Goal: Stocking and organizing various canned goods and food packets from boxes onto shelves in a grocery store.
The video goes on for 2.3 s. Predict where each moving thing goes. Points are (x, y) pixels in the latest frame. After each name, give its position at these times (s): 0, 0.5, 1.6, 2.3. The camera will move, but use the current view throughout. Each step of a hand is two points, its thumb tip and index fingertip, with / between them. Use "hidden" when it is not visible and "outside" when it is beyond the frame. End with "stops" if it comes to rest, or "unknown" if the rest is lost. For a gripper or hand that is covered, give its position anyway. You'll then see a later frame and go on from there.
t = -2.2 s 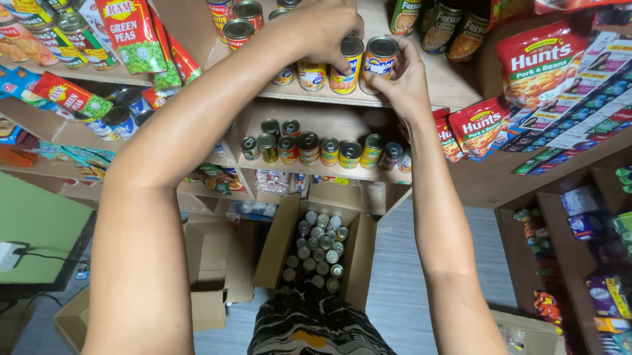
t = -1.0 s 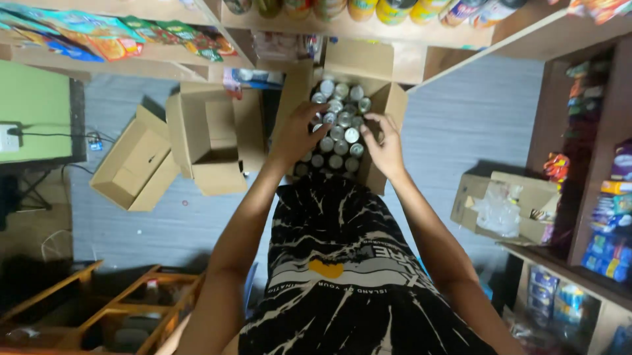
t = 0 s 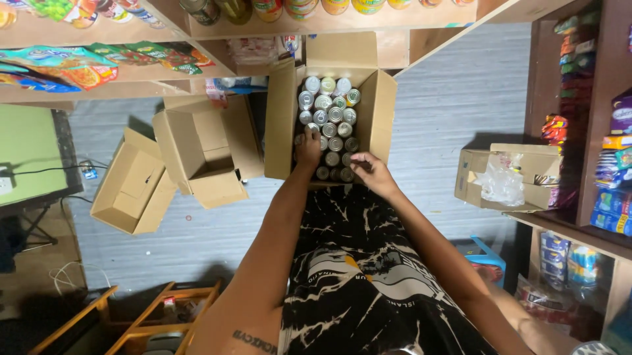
yellow Wow Ulam can: hidden (328, 143) (350, 149) (323, 123)
left hand: (316, 147)/(315, 130) (325, 151)/(318, 134) (344, 157)/(336, 124) (336, 149)/(306, 92)
right hand: (352, 166)/(351, 159) (354, 158)/(355, 147) (358, 176)/(366, 148) (349, 173)/(364, 131)

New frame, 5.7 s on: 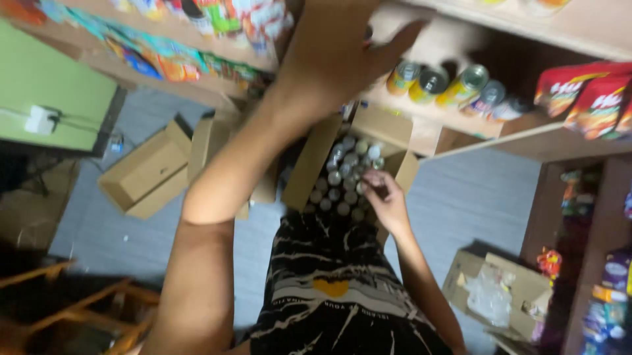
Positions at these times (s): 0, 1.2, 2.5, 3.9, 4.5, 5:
orange and blue labeled can: hidden hidden (356, 184) outside outside outside
right hand: (364, 187)/(367, 174) (360, 219)/(362, 212) (351, 204)/(358, 186) outside outside outside

